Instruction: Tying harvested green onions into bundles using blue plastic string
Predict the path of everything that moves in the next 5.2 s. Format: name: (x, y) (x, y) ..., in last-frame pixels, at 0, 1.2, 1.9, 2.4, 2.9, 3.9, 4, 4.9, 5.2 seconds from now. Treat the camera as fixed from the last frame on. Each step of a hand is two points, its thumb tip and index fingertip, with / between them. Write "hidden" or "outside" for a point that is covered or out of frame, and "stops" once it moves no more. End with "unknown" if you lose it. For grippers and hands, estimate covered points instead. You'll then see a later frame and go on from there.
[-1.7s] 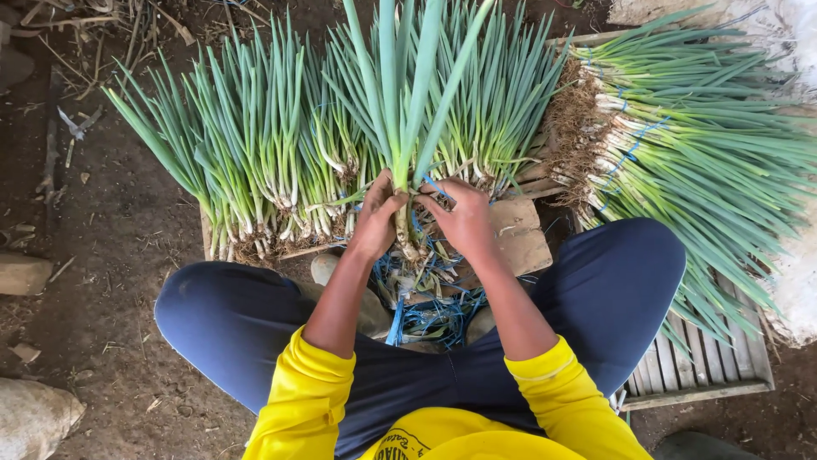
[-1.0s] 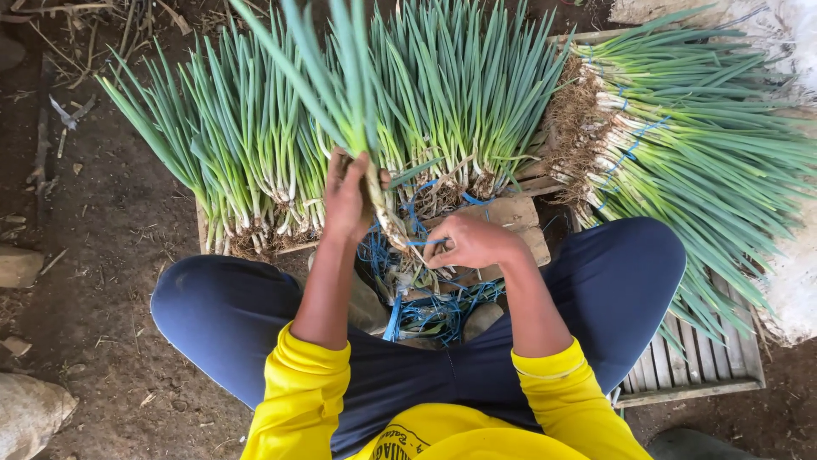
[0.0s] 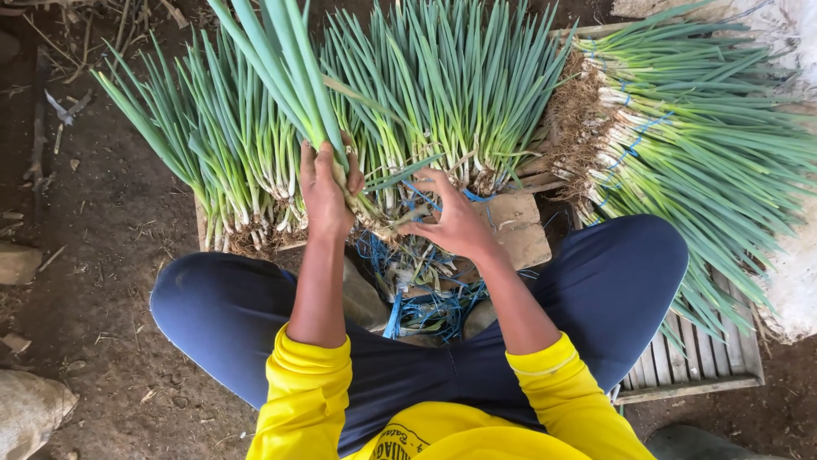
bunch of green onions: (314, 115) (204, 112) (380, 128) (401, 142) (400, 141) (339, 129) (339, 128) (285, 101) (338, 123)
short blue plastic string: (424, 195) (427, 243) (466, 190) (460, 190) (456, 189) (417, 222) (416, 221) (425, 254) (439, 215)
left hand: (325, 137)/(340, 131) (221, 124)/(237, 127) (393, 158)/(361, 133) (419, 199)/(391, 149) (417, 185)/(379, 133) (362, 153)/(315, 128) (366, 155)/(319, 128) (300, 90)/(252, 82) (376, 137)/(321, 121)
right hand: (397, 229)/(417, 172) (433, 269)/(434, 267) (427, 198)/(435, 185) (432, 195)/(436, 187) (430, 195)/(434, 192) (409, 230)/(418, 219) (410, 226)/(415, 226) (424, 274)/(432, 264) (422, 220)/(424, 219)

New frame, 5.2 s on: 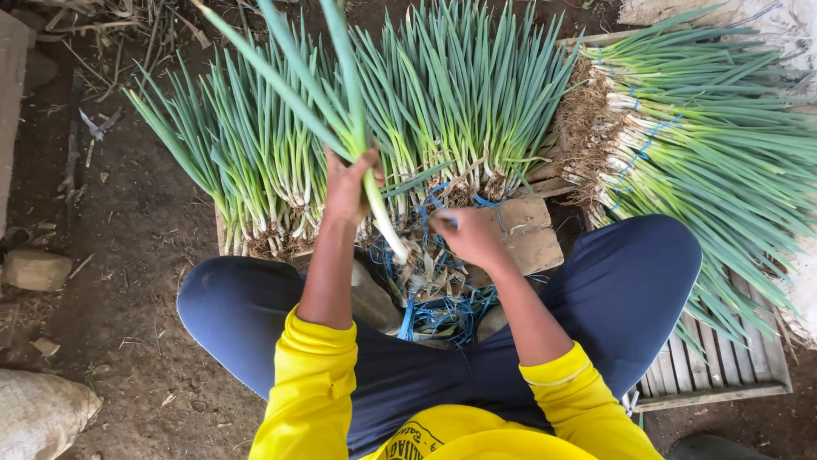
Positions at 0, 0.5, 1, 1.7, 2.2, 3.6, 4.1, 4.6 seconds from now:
bunch of green onions: (347, 128) (426, 141) (276, 71) (281, 76) (357, 110) (390, 116) (381, 109) (296, 95)
short blue plastic string: (447, 217) (445, 204) hidden hidden hidden (461, 139) (445, 196) (441, 196)
left hand: (384, 141)/(332, 127) (436, 188)/(430, 183) (297, 80)/(282, 67) (298, 97)/(301, 82) (367, 142)/(358, 136) (404, 157)/(397, 128) (419, 138)/(380, 124) (326, 109)/(322, 111)
right hand: (430, 222)/(432, 221) (428, 226)/(432, 213) (414, 207)/(416, 213) (367, 213)/(374, 218) (419, 179)/(400, 185) (421, 143)/(425, 139) (413, 180)/(417, 186) (421, 242)/(431, 234)

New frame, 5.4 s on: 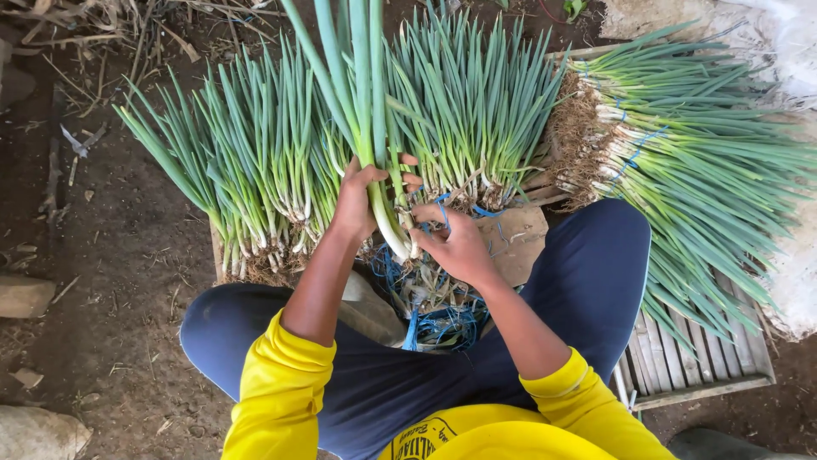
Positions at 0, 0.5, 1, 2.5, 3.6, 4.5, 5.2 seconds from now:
bunch of green onions: (366, 134) (379, 136) (424, 166) (433, 189) (384, 153) (389, 158) (462, 181)
short blue plastic string: (443, 215) (427, 232) hidden hidden (451, 215) (431, 236) (455, 256)
left hand: (391, 167)/(368, 144) (408, 158)/(388, 149) (436, 211)/(424, 192) (438, 213)/(445, 223) (420, 175)/(389, 181) (413, 196)/(409, 194) (451, 246)/(433, 214)
right hand: (414, 227)/(412, 211) (413, 234)/(407, 214) (442, 210)/(442, 185) (472, 195)/(476, 191) (429, 228)/(432, 214) (412, 240)/(414, 220) (427, 201)/(456, 201)

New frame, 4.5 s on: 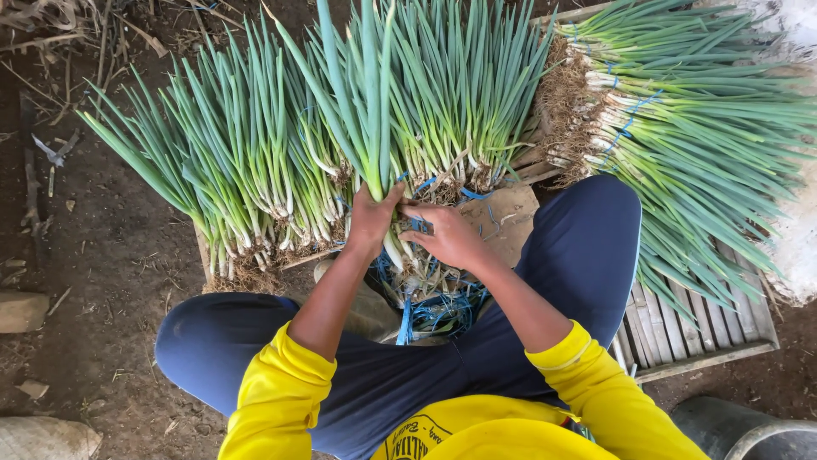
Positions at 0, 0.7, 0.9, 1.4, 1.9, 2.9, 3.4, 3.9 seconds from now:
bunch of green onions: (370, 147) (448, 165) (462, 154) (291, 108) (252, 91) (251, 82) (248, 84) (263, 95)
short blue plastic string: (419, 224) (446, 242) (455, 228) hidden hidden hidden hidden hidden
left hand: (398, 184)/(395, 182) (441, 233)/(420, 201) (439, 234)/(427, 218) (311, 122)/(309, 144) (225, 100)/(284, 140) (221, 102)/(296, 128) (222, 100)/(292, 129) (245, 119)/(300, 137)
right hand: (399, 229)/(400, 208) (413, 188)/(443, 186) (434, 170)/(457, 173) (421, 177)/(417, 193) (342, 231)/(347, 212) (340, 229)/(344, 214) (336, 219)/(342, 209) (373, 213)/(377, 207)

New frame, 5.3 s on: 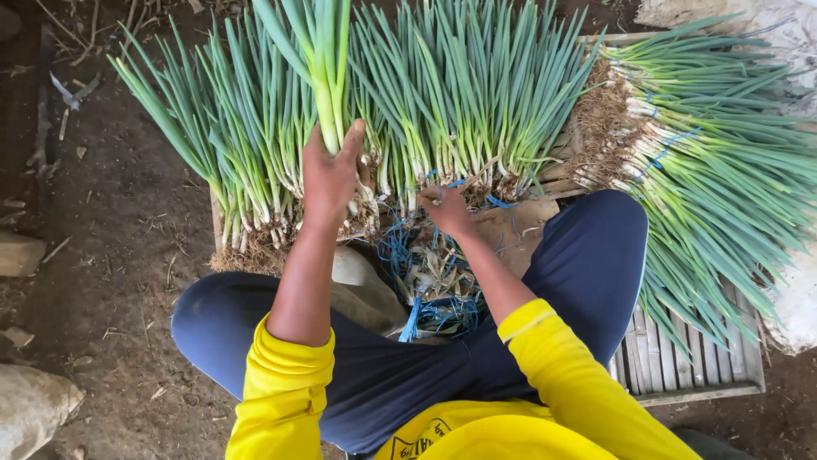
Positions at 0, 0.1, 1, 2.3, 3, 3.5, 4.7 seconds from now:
bunch of green onions: (329, 102) (321, 99) (314, 90) (342, 90) (390, 126) (400, 177) (464, 65)
left hand: (358, 118)/(323, 123) (350, 118)/(318, 123) (343, 112)/(310, 119) (366, 128)/(331, 128) (414, 160)/(380, 138) (386, 134)/(420, 153) (476, 54)/(472, 49)
right hand: (423, 197)/(421, 193) (413, 203)/(413, 200) (383, 190)/(388, 182) (416, 176)/(426, 169) (447, 197)/(464, 190) (492, 230)/(495, 228) (481, 209)/(482, 211)

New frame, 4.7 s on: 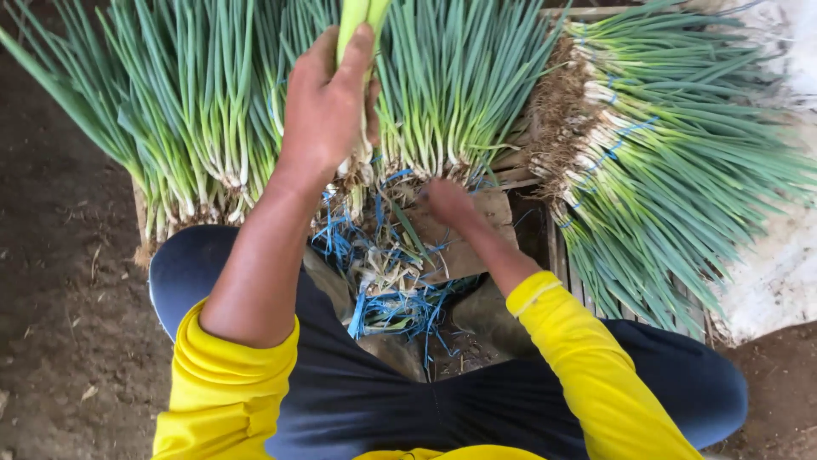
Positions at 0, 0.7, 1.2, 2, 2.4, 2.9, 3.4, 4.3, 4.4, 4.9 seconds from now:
bunch of green onions: (357, 51) (277, 24) (264, 43) (307, 69) (364, 100) (373, 114) (401, 131) (423, 119) (422, 118) (409, 119)
long blue plastic string: (448, 202) (448, 202) (448, 202) (436, 228) (446, 204) (445, 202) stops
left hand: (362, 38)/(370, 34) (269, 38)/(304, 65) (257, 52)/(287, 76) (297, 96)/(339, 120) (345, 149)/(380, 171) (366, 152)/(372, 167) (373, 166)/(385, 172) (436, 210)/(394, 165) (451, 229)/(414, 169) (427, 219)/(412, 164)
right hand: (424, 202)/(426, 203) (420, 171)/(442, 176) (412, 164)/(416, 161) (413, 185)/(413, 180) (427, 209)/(425, 195) (411, 228)/(408, 222) (392, 244)/(406, 197) (406, 243)/(413, 209) (406, 242)/(420, 192) (450, 206)/(444, 180)

